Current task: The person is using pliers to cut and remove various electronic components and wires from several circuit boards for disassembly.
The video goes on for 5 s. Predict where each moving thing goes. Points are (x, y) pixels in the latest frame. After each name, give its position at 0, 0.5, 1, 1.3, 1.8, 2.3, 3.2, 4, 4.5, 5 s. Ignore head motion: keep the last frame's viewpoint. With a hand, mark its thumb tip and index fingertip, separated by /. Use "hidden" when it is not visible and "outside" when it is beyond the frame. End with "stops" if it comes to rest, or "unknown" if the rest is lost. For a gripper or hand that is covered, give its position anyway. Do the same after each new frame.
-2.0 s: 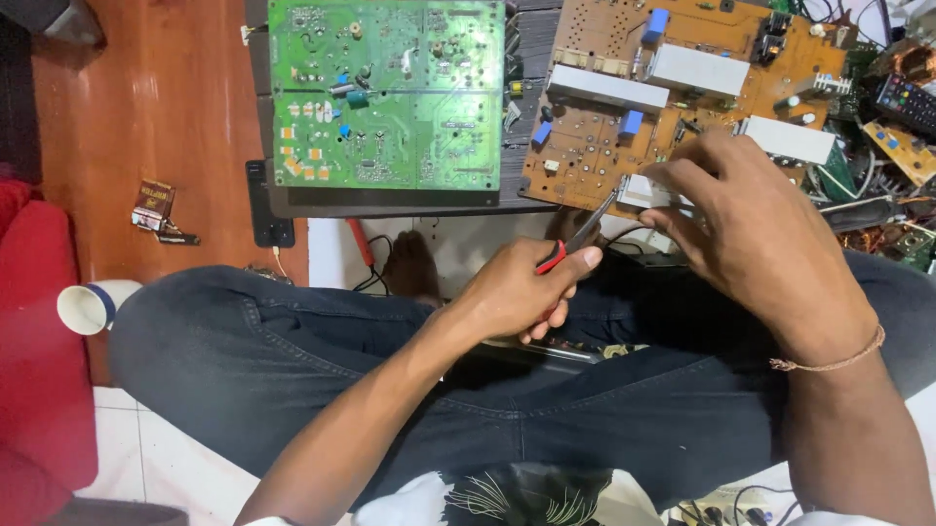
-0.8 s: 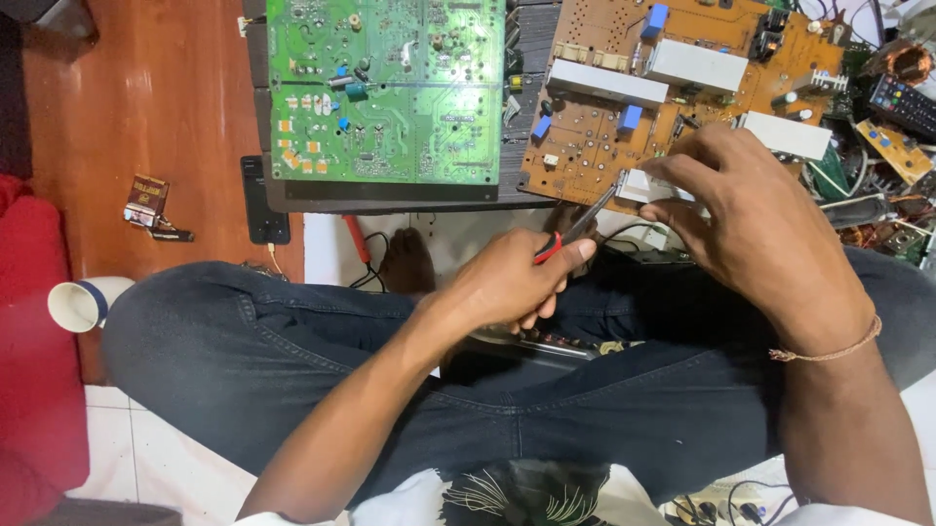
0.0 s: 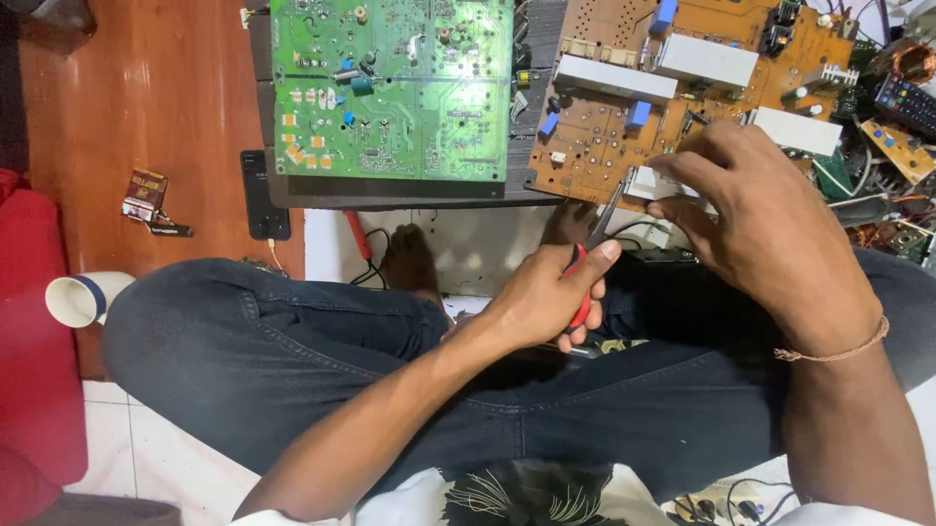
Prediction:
red-handled needle-nose pliers: (586, 251) (603, 253) (604, 251) (599, 256) (599, 253) (601, 248) (605, 249) (602, 247) (601, 235) (608, 226)
left hand: (610, 249)/(595, 298) (620, 240)/(619, 301) (616, 248)/(610, 303) (610, 250)/(618, 300) (611, 244)/(615, 297) (617, 240)/(615, 295) (620, 233)/(625, 291) (620, 238)/(622, 289) (621, 219)/(611, 276) (616, 197)/(617, 268)

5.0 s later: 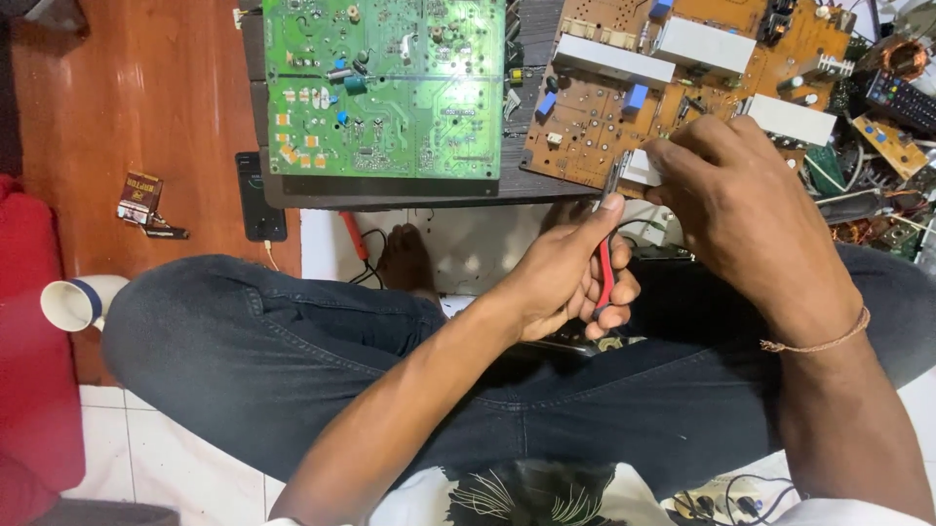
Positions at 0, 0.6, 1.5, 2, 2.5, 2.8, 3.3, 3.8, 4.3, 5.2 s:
red-handled needle-nose pliers: (603, 222) (570, 239) (550, 241) (538, 232) (533, 220) (534, 226) (538, 224) (539, 204) (542, 232) (558, 234)
large brown circuit board with silver heatsinks: (684, 85) (675, 97) (673, 97) (669, 98) stops
left hand: (610, 193)/(612, 264) (582, 235)/(582, 286) (552, 248)/(524, 261) (517, 241)/(500, 206) (506, 241)/(503, 238) (507, 243)/(502, 240) (511, 239)/(507, 233) (508, 200)/(508, 213) (544, 239)/(520, 238) (590, 227)/(573, 265)
right hand: (660, 195)/(652, 149) (648, 204)/(634, 162) (654, 207)/(632, 161) (651, 207)/(634, 163) (647, 210)/(629, 164) (646, 213)/(629, 167) (645, 211)/(630, 165) (647, 206)/(630, 165) stops

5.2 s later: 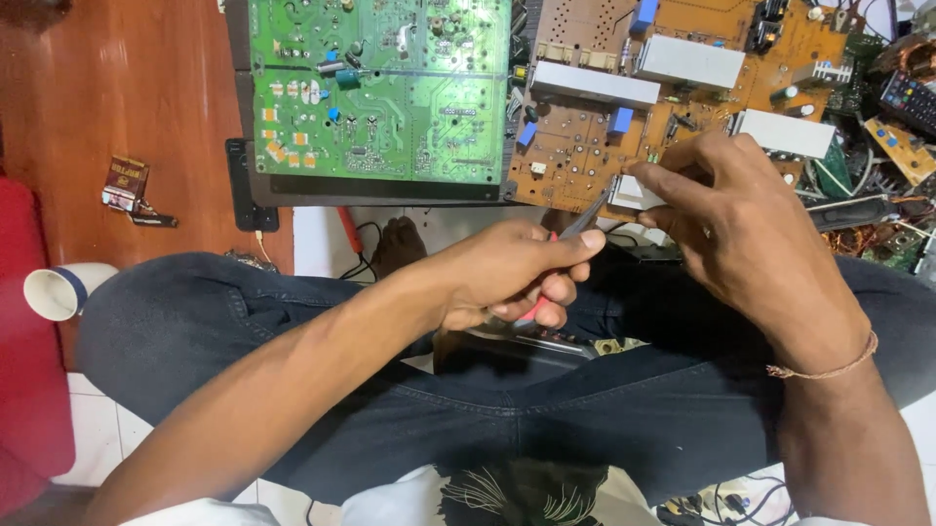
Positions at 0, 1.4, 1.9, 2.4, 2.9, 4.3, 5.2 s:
red-handled needle-nose pliers: (560, 244) (546, 234) (540, 238) (557, 239) (571, 242) stops
left hand: (593, 238)/(574, 277) (558, 236)/(531, 245) (557, 258)/(536, 282) (575, 231)/(567, 285) (585, 205)/(585, 268) (583, 250)/(600, 268) (587, 223)/(600, 254)
right hand: (659, 216)/(635, 174) (651, 217)/(635, 172) (649, 214)/(638, 171) (648, 213)/(634, 173) (649, 206)/(639, 166) (610, 198)/(615, 183) (622, 200)/(604, 176)

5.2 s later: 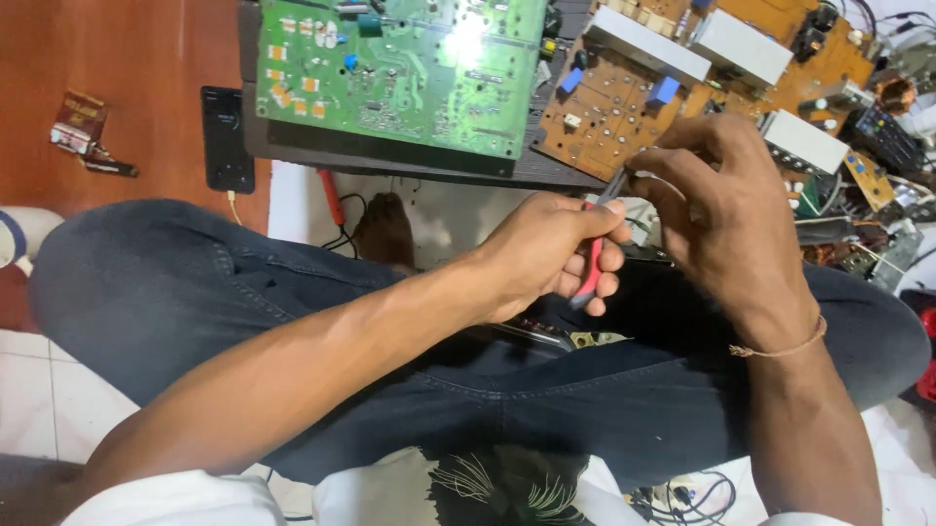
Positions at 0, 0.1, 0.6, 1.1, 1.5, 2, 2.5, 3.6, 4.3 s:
red-handled needle-nose pliers: (597, 226) (597, 224) (584, 228) (580, 220) (573, 212) (591, 180) outside (477, 145) (562, 208)
left hand: (613, 209)/(621, 242) (614, 204)/(624, 237) (605, 226)/(600, 261) (599, 238)/(589, 264) (600, 227)/(586, 245) (632, 217)/(630, 204) outside/(339, 2) (509, 136)/(523, 136) (564, 225)/(575, 201)
right hand: (649, 189)/(637, 163) (648, 188)/(638, 163) (643, 179)/(641, 164) (642, 173)/(651, 163) (659, 168)/(676, 164) (642, 215)/(653, 198) (664, 175)/(678, 155) (795, 143)/(874, 123) (802, 154)/(889, 98)

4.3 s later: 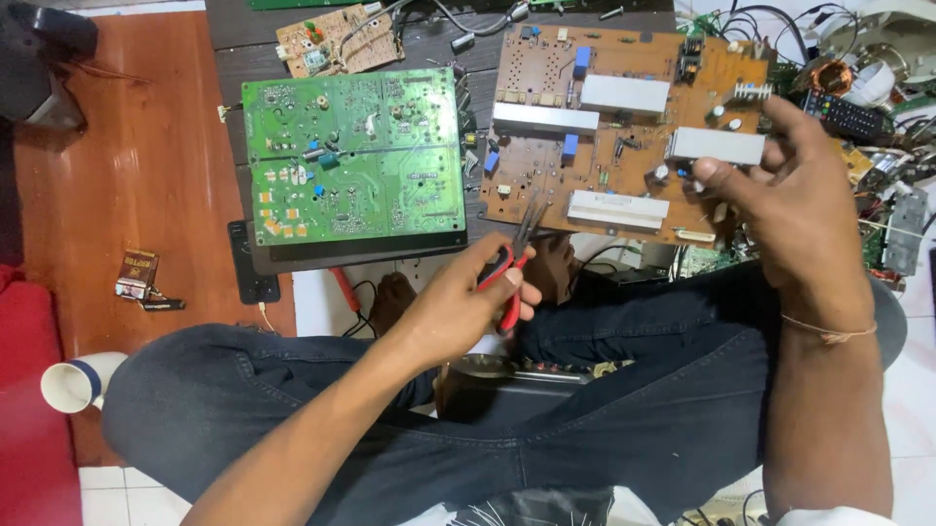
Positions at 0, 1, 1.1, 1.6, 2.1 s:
red-handled needle-nose pliers: (515, 260) (534, 239) (533, 241) (533, 259) (532, 258)
large brown circuit board with silver heatsinks: (620, 134) (634, 122) (636, 120) (652, 126) (656, 126)
left hand: (516, 275)/(528, 250) (537, 239)/(550, 275) (539, 242)/(550, 278) (544, 265)/(540, 296) (543, 263)/(538, 295)
right hand: (710, 168)/(771, 104) (730, 164)/(762, 88) (733, 165)/(767, 83) (755, 173)/(783, 80) (753, 174)/(781, 77)

